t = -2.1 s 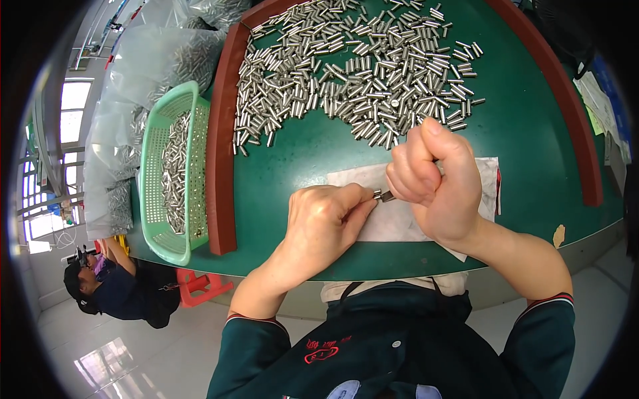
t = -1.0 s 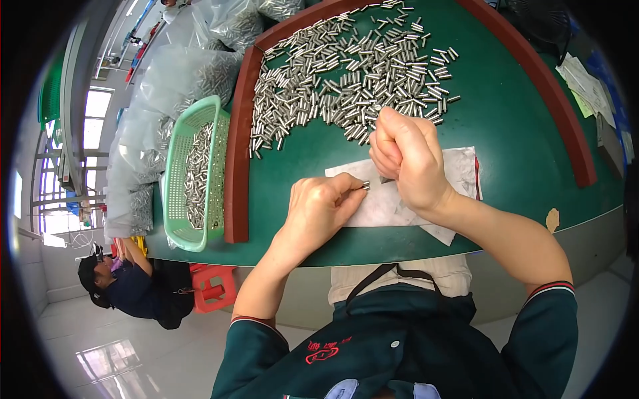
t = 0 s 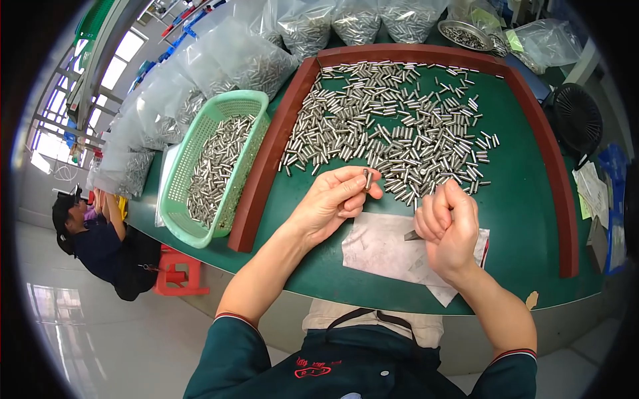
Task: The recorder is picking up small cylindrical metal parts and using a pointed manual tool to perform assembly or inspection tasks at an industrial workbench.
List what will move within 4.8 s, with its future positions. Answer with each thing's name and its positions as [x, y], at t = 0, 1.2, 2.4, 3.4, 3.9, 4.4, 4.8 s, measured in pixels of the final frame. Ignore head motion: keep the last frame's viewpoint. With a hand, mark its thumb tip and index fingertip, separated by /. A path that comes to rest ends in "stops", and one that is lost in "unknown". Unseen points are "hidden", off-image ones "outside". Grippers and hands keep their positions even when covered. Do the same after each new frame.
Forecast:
pointed metal hand tool: [413, 235] hidden hidden [409, 240] [432, 222] [430, 224] [423, 235]
left hand: [361, 178]/[374, 177] [348, 164]/[347, 156] [445, 30]/[443, 30] [274, 143]/[272, 127] [389, 194]/[393, 188] [403, 204]/[402, 195] [385, 198]/[386, 194]

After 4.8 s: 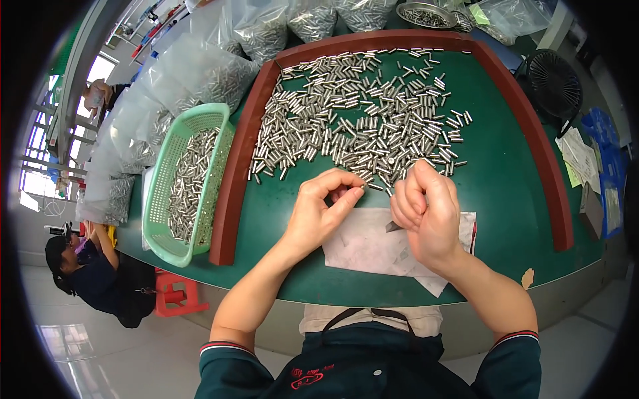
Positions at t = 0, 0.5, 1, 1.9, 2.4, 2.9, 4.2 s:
pointed metal hand tool: [394, 226] [393, 227] [389, 226] [380, 223] [383, 223] hidden [385, 226]
small steel pin: [360, 188] [357, 186] [372, 225] [374, 225] hidden hidden hidden
left hand: [354, 192]/[356, 188] [352, 190]/[356, 186] [363, 229]/[363, 223] [362, 229]/[362, 225] unknown

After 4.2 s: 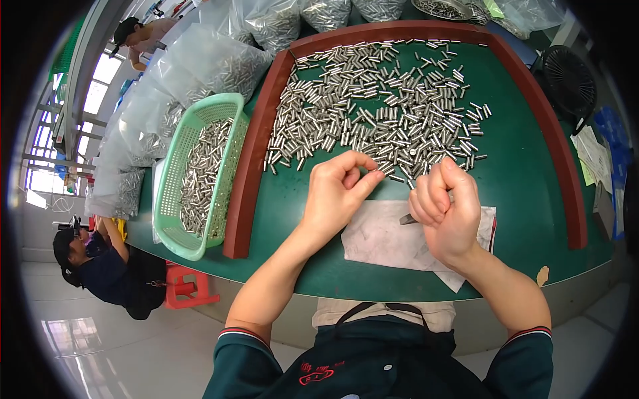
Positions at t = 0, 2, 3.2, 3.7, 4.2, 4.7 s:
small steel pin: hidden hidden [364, 172] [357, 165] [359, 185] [331, 160]
left hand: [373, 175]/[368, 169] [363, 171]/[356, 185] [357, 169]/[368, 168] [349, 157]/[369, 166] [333, 149]/[367, 168] [282, 131]/[328, 136]

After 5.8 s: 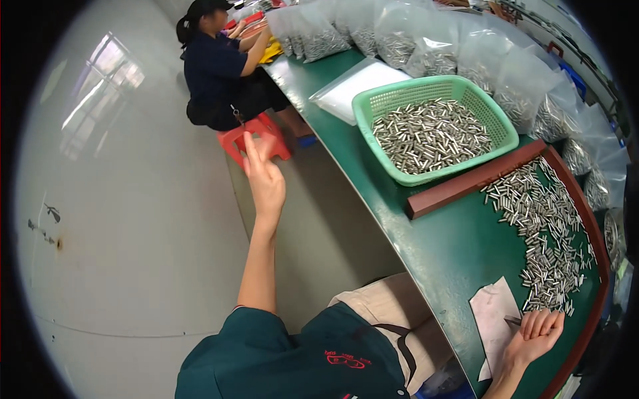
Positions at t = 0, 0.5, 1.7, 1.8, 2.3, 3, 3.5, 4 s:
left hand: [267, 161]/[252, 133] [265, 174]/[267, 145] [272, 189]/[265, 157] [271, 189]/[264, 157] [268, 174]/[268, 160] [263, 168]/[270, 163] [286, 192]/[278, 149] [276, 169]/[276, 149]

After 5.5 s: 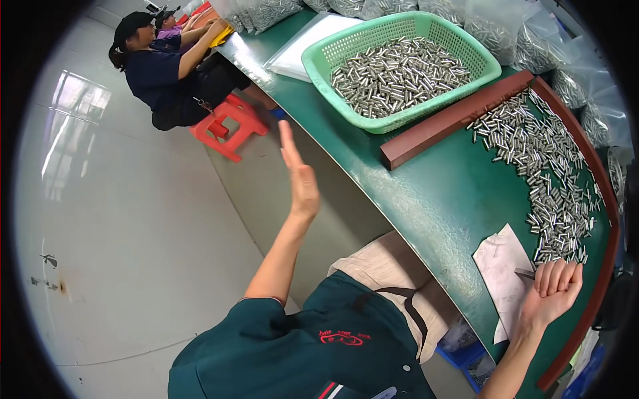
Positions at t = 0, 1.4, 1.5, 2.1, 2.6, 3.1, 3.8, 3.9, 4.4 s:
pointed metal hand tool: [526, 274] [526, 280] [526, 283] [541, 290] [545, 290] [541, 288] [535, 286] stops
left hand: [302, 170]/[286, 126] [488, 200]/[530, 207] [488, 205]/[531, 207] [519, 234]/[527, 226] [526, 233]/[529, 233] [520, 233]/[528, 228] [521, 222]/[527, 222] [522, 224]/[528, 223] [536, 227]/[538, 219]
right hand: [579, 263]/[562, 289] [487, 265]/[489, 261] [483, 266]/[485, 261] [576, 267]/[556, 276] [574, 269]/[555, 280] [551, 279]/[531, 290] [564, 266]/[544, 279] stops

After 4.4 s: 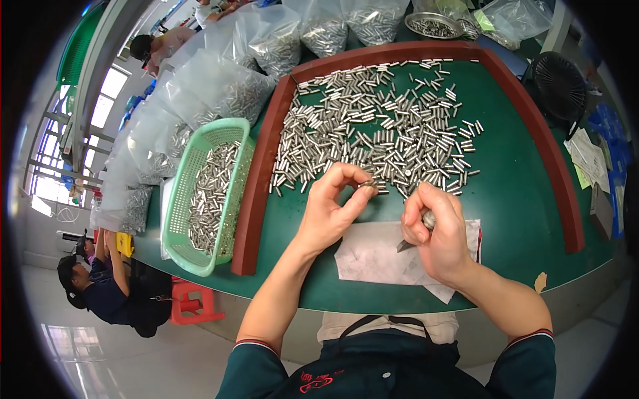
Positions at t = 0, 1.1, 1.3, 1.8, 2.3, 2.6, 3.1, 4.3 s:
small steel pin: [366, 185] [359, 173] [358, 175] [388, 243] stops
left hand: [369, 193]/[364, 185] [358, 178]/[364, 171] [357, 179]/[363, 173] [380, 249]/[384, 241] stops
right hand: [422, 187]/[409, 223] [419, 190]/[408, 226] [419, 193]/[405, 230] [436, 179]/[433, 226] [444, 173]/[439, 223] stops

